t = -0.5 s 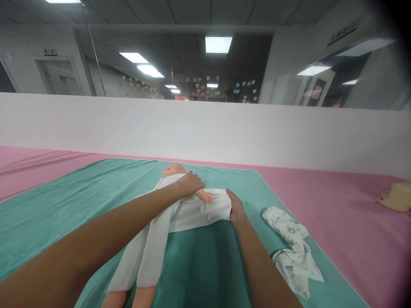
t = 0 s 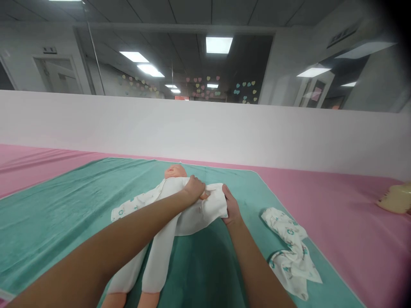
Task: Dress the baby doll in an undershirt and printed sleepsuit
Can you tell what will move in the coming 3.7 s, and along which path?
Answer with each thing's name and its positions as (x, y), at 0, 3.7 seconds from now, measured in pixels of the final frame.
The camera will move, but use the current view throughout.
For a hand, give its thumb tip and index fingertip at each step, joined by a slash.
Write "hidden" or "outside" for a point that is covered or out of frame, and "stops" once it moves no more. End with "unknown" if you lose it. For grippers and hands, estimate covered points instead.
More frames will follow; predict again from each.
baby doll with white cloth body: (168, 214) (164, 225)
white printed baby top: (200, 212) (176, 205)
left hand: (202, 194)/(201, 190) (150, 205)/(160, 205)

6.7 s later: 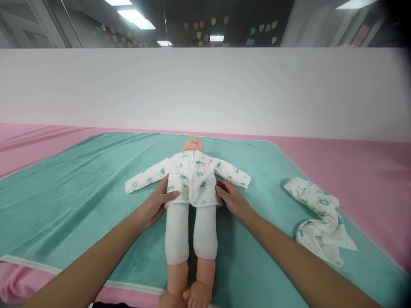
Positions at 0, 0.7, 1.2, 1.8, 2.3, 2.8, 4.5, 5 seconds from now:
baby doll with white cloth body: (192, 202) (208, 179) stops
white printed baby top: (193, 178) (209, 162) stops
white printed baby pants: (322, 218) (322, 218) (323, 230) outside hidden hidden hidden hidden
left hand: (179, 190)/(178, 171) (203, 170)/(200, 158) (190, 171)/(189, 165) (175, 237)/(186, 215) unknown
right hand: (217, 186)/(213, 181) (228, 182)/(230, 165) (297, 186)/(306, 181) (308, 204)/(287, 193) unknown

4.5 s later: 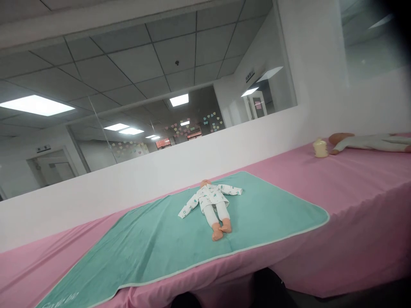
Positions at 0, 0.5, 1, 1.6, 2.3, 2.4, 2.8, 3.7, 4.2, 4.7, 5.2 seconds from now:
white printed baby pants: hidden hidden (252, 301) (216, 221) (219, 224) (221, 220) (228, 210) (224, 217) (221, 215) (214, 215) (207, 211)

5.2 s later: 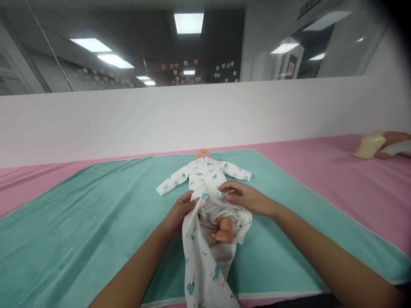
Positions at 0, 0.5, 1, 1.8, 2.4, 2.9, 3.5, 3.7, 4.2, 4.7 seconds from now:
white printed baby pants: (209, 244) (209, 236) (208, 232) (198, 231) (203, 234) (203, 236) (200, 237) (196, 234) (188, 236) (198, 227)
left hand: (201, 199)/(202, 200) (206, 215)/(207, 215) (201, 203)/(206, 202) (179, 198)/(184, 194) (186, 197)/(188, 193) (192, 198)/(195, 205) (195, 206)/(199, 205) (190, 195)/(196, 197) (187, 190)/(193, 196) (186, 193)/(194, 192)
right hand: (225, 201)/(219, 195) (210, 197)/(210, 196) (210, 200)/(203, 194) (209, 192)/(209, 195) (217, 189)/(206, 188) unknown

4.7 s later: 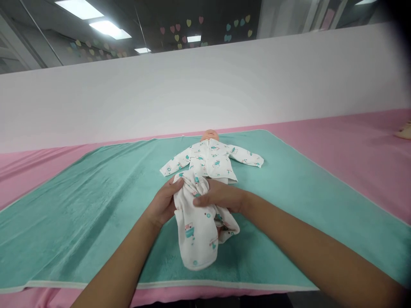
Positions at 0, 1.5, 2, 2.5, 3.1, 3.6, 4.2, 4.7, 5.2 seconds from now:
white printed baby pants: (199, 218) (200, 209) (203, 212) (194, 235) (198, 236) (205, 219) (204, 215) (208, 212) (208, 212)
left hand: (186, 180)/(196, 179) (189, 192)/(197, 181) (195, 206)/(194, 183) (195, 233)/(194, 218) (183, 248)/(188, 242) (191, 211)/(186, 200) (184, 181)/(184, 173) (202, 180)/(202, 165) (164, 172)/(159, 168)
right hand: (195, 206)/(187, 199) (193, 214)/(187, 206) (198, 209)/(206, 213) (200, 223)/(206, 211) (199, 231)/(192, 213) (213, 219)/(189, 202) (202, 204)/(200, 194) (209, 178)/(209, 163) (234, 160)/(230, 155)

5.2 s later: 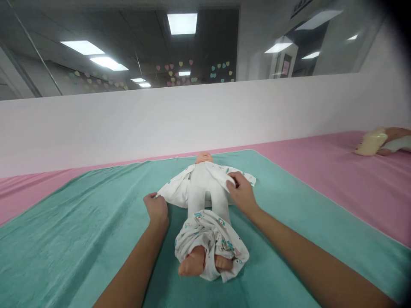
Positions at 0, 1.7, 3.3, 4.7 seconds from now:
white printed baby pants: (211, 240) (210, 232) (210, 214) (216, 223)
left hand: (163, 197)/(157, 193) (204, 213)/(205, 211) (203, 200)/(207, 201) (205, 206)/(204, 190)
right hand: (232, 182)/(228, 178) (211, 204)/(220, 203) (227, 209)/(217, 194) (230, 200)/(230, 197)

